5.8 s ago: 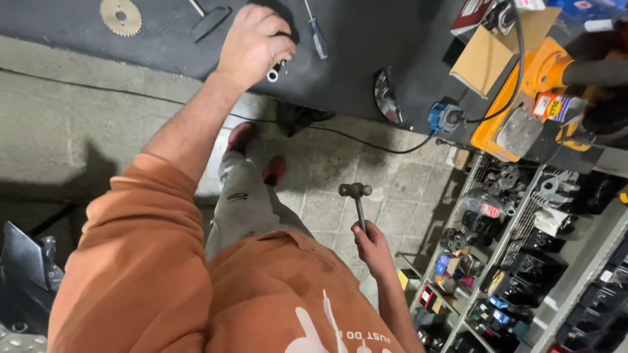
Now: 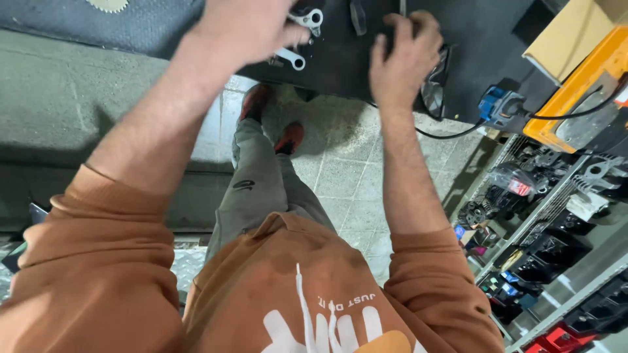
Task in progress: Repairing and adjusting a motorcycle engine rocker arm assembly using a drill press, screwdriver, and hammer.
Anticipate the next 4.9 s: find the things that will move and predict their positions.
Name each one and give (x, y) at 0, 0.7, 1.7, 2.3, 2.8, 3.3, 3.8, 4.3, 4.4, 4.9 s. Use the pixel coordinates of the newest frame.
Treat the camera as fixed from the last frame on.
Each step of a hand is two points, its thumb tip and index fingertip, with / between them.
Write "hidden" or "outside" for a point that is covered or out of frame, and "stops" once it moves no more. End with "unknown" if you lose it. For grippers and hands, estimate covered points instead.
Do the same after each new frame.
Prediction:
ball-peen hammer: (402, 8) (388, 28) stops
metal rocker arm assembly: (292, 34) (271, 69) outside outside outside outside outside outside outside outside
screwdriver with grey and blue handle: (357, 14) (497, 32) hidden hidden hidden outside hidden outside hidden hidden
left hand: (305, 33)/(293, 10) (266, 59)/(248, 47) outside outside outside outside outside outside outside outside
right hand: (381, 37)/(389, 12) (512, 78)/(515, 56) unknown

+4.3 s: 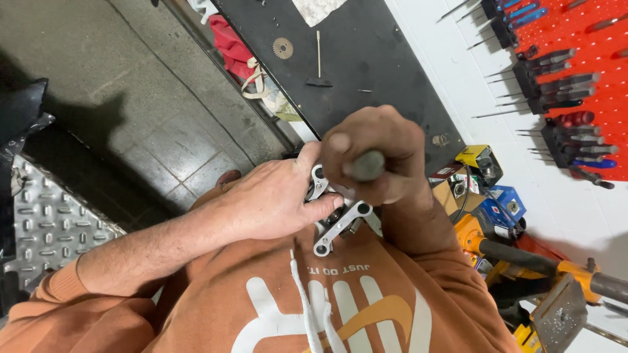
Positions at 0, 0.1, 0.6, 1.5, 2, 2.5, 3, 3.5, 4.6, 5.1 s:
metal rocker arm assembly: (338, 206) (339, 202) (337, 206) (339, 207) (341, 210) (344, 217) (346, 220) (347, 208) (333, 195) (331, 194)
screwdriver with grey and blue handle: (360, 167) (381, 151) (432, 150) (432, 185) (420, 193) (376, 183) (343, 163) (526, 93) (449, 117) (362, 115)
left hand: (339, 202)/(318, 155) (338, 200)/(321, 151) (336, 206)/(326, 152) (337, 209)/(328, 157) (338, 214)/(328, 162) (340, 219)/(336, 161) (341, 221)/(343, 193) (344, 211)/(338, 157) (336, 189)/(324, 148) (334, 188)/(326, 152)
right hand: (375, 187)/(337, 141) (376, 174)/(354, 125) (489, 155)/(428, 126) (450, 203)/(417, 171) (455, 190)/(394, 196) (414, 169)/(347, 195) (354, 139)/(324, 186) (533, 80)/(537, 52) (511, 119)/(460, 78) (400, 112)/(344, 87)

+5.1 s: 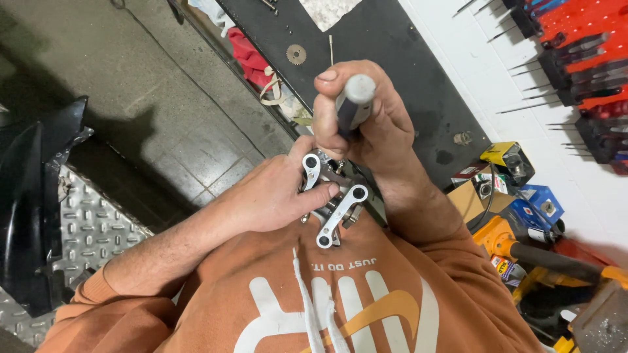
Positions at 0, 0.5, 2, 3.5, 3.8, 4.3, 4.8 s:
screwdriver with grey and blue handle: (351, 113) (339, 135) (324, 148) (388, 117) (380, 139) (379, 131) (369, 108)
left hand: (336, 189)/(329, 154) (333, 188)/(324, 154) (327, 183)/(314, 150) (328, 191)/(315, 153) (328, 192)/(317, 157) (329, 202)/(318, 154) (329, 202)/(315, 156)
right hand: (387, 108)/(333, 86) (361, 139)/(316, 117) (346, 148)/(314, 140) (431, 120)/(373, 113) (419, 153)/(360, 132) (413, 146)/(356, 129) (402, 113)/(349, 125)

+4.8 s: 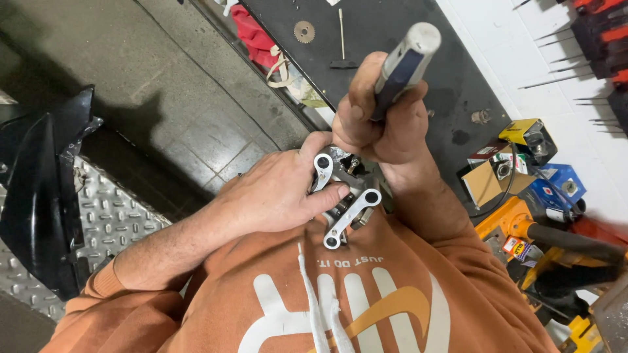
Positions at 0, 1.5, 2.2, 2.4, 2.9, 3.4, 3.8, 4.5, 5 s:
ball-peen hammer: (412, 124) (412, 124) (412, 124) (412, 124) (412, 124) (412, 124) (412, 124) (416, 118) (427, 122)
metal rocker arm assembly: (344, 194) (340, 196) (338, 193) (350, 189) (372, 147) (351, 82) (349, 88) (358, 72) (358, 72)
screwdriver with grey and blue handle: (390, 90) (345, 100) (485, 63) (527, 78) (411, 158) (396, 175) (398, 151) (385, 136) (386, 113)
left hand: (344, 192)/(328, 142) (336, 186)/(318, 156) (336, 185)/(319, 135) (348, 183)/(334, 131) (379, 143)/(381, 97) (354, 89)/(370, 85) (358, 89)/(358, 92) (402, 135)/(416, 127) (404, 129)/(406, 113)
right hand: (428, 96)/(366, 110) (355, 122)/(325, 108) (523, 58)/(457, 48) (553, 93)/(506, 78) (417, 167)/(403, 169) (396, 182)/(387, 184) (389, 154)/(387, 154) (400, 143)/(408, 136) (417, 139)/(418, 137)

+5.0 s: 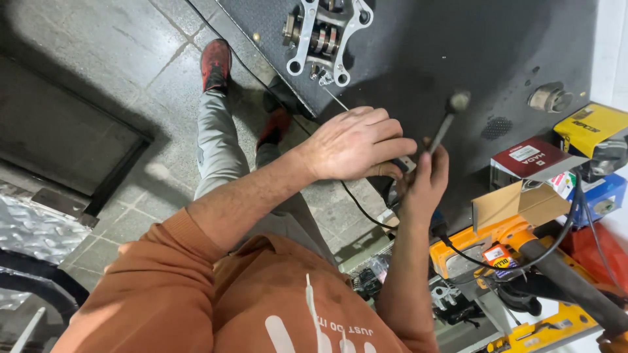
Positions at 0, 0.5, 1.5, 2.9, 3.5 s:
ball-peen hammer: (447, 120) (466, 195) (432, 199) (445, 207) (433, 210)
screwdriver with grey and blue handle: (373, 133) (369, 123) (370, 119) (373, 126) (373, 126)
left hand: (397, 176)/(410, 145) (398, 172)/(404, 135) (390, 148)/(400, 126) (387, 151)/(399, 128) (388, 160)/(398, 133)
right hand: (419, 154)/(423, 145) (417, 210)/(414, 194) (414, 223)/(401, 204) (422, 220)/(397, 213) (415, 229)/(393, 218)

